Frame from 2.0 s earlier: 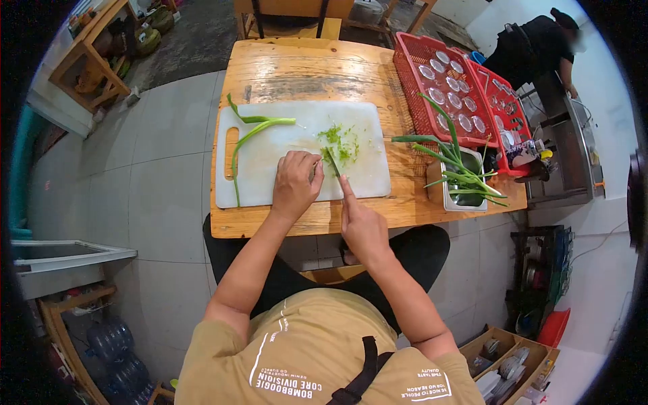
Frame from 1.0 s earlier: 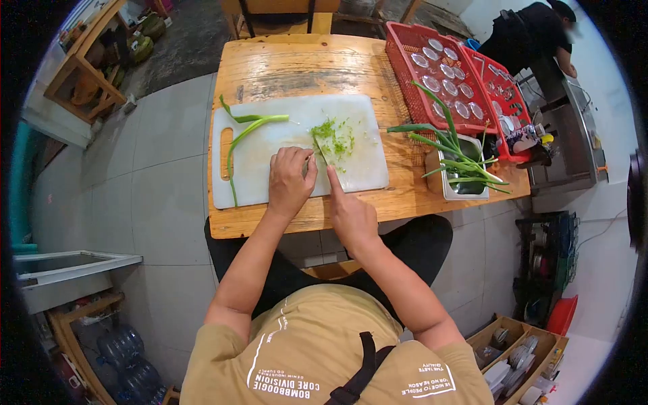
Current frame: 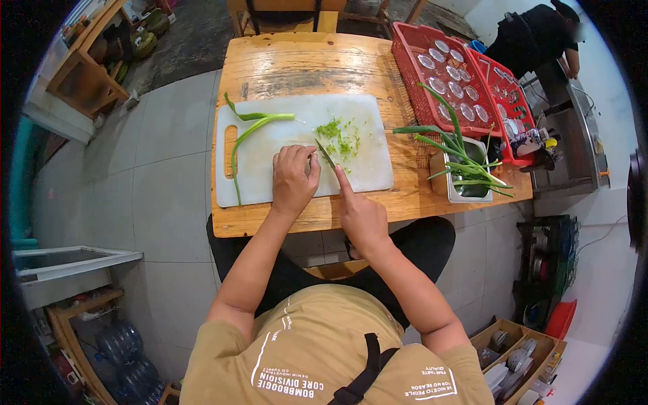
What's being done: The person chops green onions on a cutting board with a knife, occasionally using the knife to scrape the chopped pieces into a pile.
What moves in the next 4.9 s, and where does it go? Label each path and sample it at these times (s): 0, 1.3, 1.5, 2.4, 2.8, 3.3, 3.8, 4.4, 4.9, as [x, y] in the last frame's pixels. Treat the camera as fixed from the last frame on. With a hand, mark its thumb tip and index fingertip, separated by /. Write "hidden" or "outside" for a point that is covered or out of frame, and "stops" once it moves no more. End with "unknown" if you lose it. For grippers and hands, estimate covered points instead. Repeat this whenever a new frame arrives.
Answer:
small kitchen knife: [331, 164] [338, 154] [343, 151] [349, 154] [348, 151] [346, 164] [345, 166] [346, 154] [355, 161]
left hand: [313, 155]/[312, 146] [327, 166]/[322, 157] [329, 167]/[324, 161] [328, 148]/[326, 143] [330, 155]/[332, 145] [327, 155]/[328, 143] [325, 162]/[323, 148] [324, 165]/[322, 152] [324, 164]/[321, 155]
right hand: [342, 198]/[338, 163] [347, 187]/[344, 160] [352, 186]/[350, 151] [355, 182]/[358, 150] [349, 186]/[354, 153] [351, 194]/[353, 162] [349, 198]/[352, 167] [353, 187]/[355, 155] [361, 192]/[363, 161]

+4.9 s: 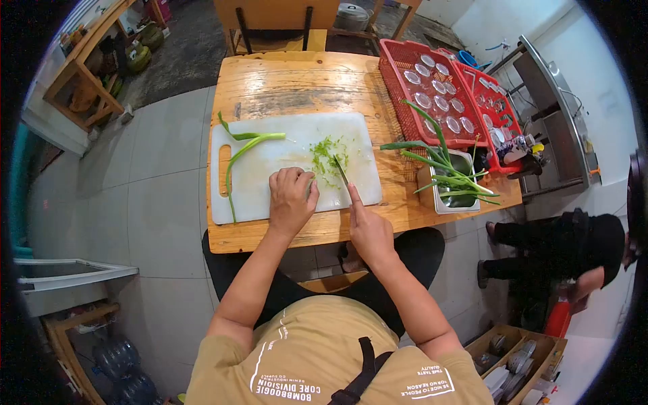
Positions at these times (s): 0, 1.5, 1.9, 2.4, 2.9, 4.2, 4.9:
small kitchen knife: [344, 178] [335, 193] [330, 183] [337, 186] [340, 191] [360, 161] [366, 165]
left hand: [315, 181]/[311, 174] [314, 181]/[311, 176] [313, 181]/[311, 175] [311, 179]/[309, 169] [302, 176]/[296, 156] stops
right hand: [350, 208]/[352, 178] [344, 226]/[342, 194] [342, 217]/[339, 186] [351, 220]/[347, 188] [351, 226]/[346, 191] [368, 168]/[372, 164] [377, 176]/[378, 170]

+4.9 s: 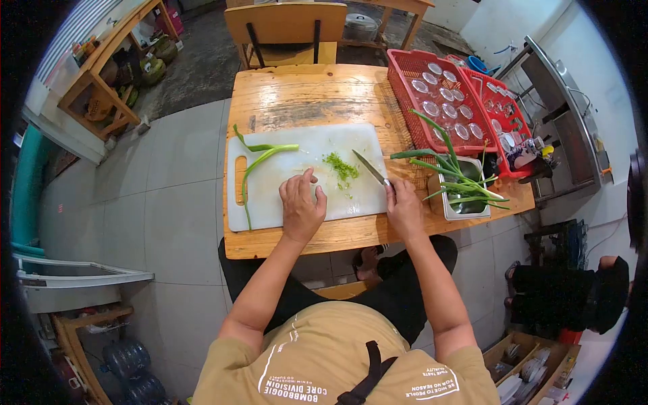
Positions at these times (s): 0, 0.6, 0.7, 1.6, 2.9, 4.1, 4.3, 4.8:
small kitchen knife: [377, 174] [368, 178] [377, 181] [371, 186] [352, 180] [358, 181] [357, 182] [351, 170]
left hand: [318, 186]/[311, 166] [318, 187]/[313, 166] [319, 187]/[315, 167] [318, 187]/[314, 167] [322, 188]/[321, 178] stops
right hand: [387, 184]/[389, 178] [381, 187]/[382, 180] [388, 191]/[389, 184] [380, 195]/[380, 185] [360, 220]/[361, 186] [362, 214]/[365, 185] [362, 217]/[366, 185] [357, 199]/[359, 169]

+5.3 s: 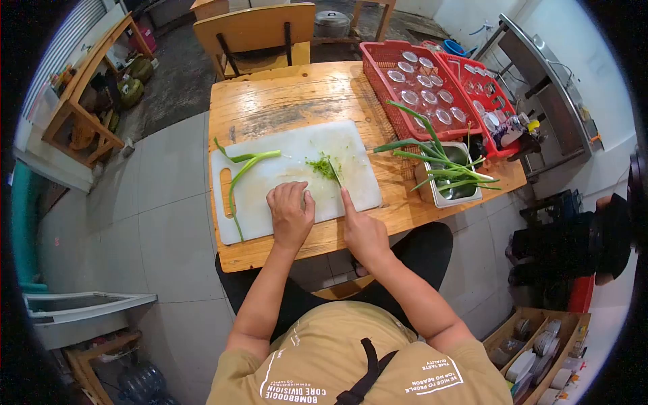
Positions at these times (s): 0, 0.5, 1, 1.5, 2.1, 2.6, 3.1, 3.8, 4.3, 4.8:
small kitchen knife: [338, 181] [333, 177] [333, 178] [338, 174] [334, 176] [330, 170] [329, 183] [326, 174] [327, 177] [326, 184]
right hand: [347, 218]/[346, 185] [343, 211]/[340, 180] [342, 215]/[341, 182] [347, 209]/[347, 178] [343, 209]/[342, 178] [336, 202]/[337, 170] [339, 221]/[336, 185] [337, 211]/[334, 177] [333, 206]/[337, 171] [335, 220]/[333, 186]

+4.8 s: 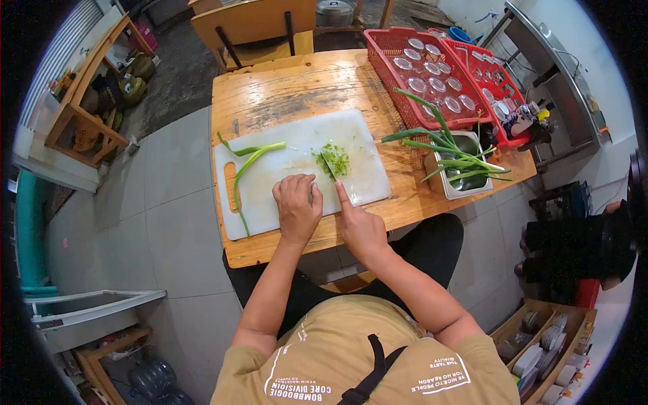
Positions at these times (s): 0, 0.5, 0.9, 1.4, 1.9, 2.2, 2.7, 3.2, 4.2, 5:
small kitchen knife: [333, 176] [330, 175] [330, 179] [326, 173] [330, 179] [325, 164] [328, 180] [322, 156] [334, 163] [338, 177]
right hand: [343, 212]/[340, 177] [342, 208]/[338, 175] [343, 216]/[338, 180] [339, 208]/[334, 174] [343, 215]/[339, 181] [338, 197]/[333, 164] [340, 217]/[335, 182] [334, 184]/[330, 155] [345, 197]/[342, 163] [349, 213]/[345, 179]

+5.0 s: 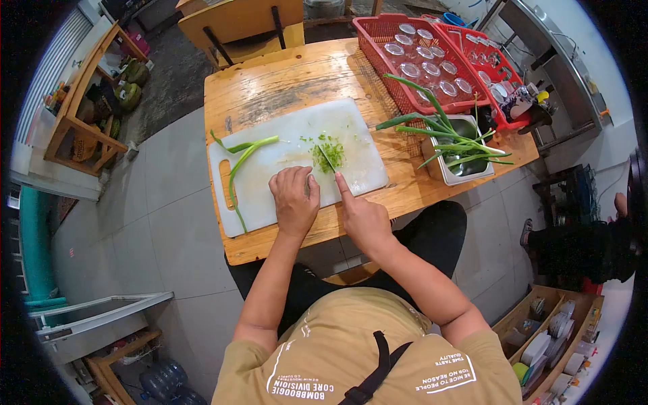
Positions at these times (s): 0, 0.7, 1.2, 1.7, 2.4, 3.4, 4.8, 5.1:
small kitchen knife: [332, 168] [330, 169] [333, 173] [337, 168] [332, 157] [339, 165] [342, 157] [342, 155]
right hand: [345, 204]/[339, 169] [344, 201]/[340, 166] [349, 208]/[342, 173] [349, 203]/[343, 170] [346, 191]/[341, 162] [352, 195]/[347, 164] [352, 189]/[350, 157] [354, 181]/[350, 151]

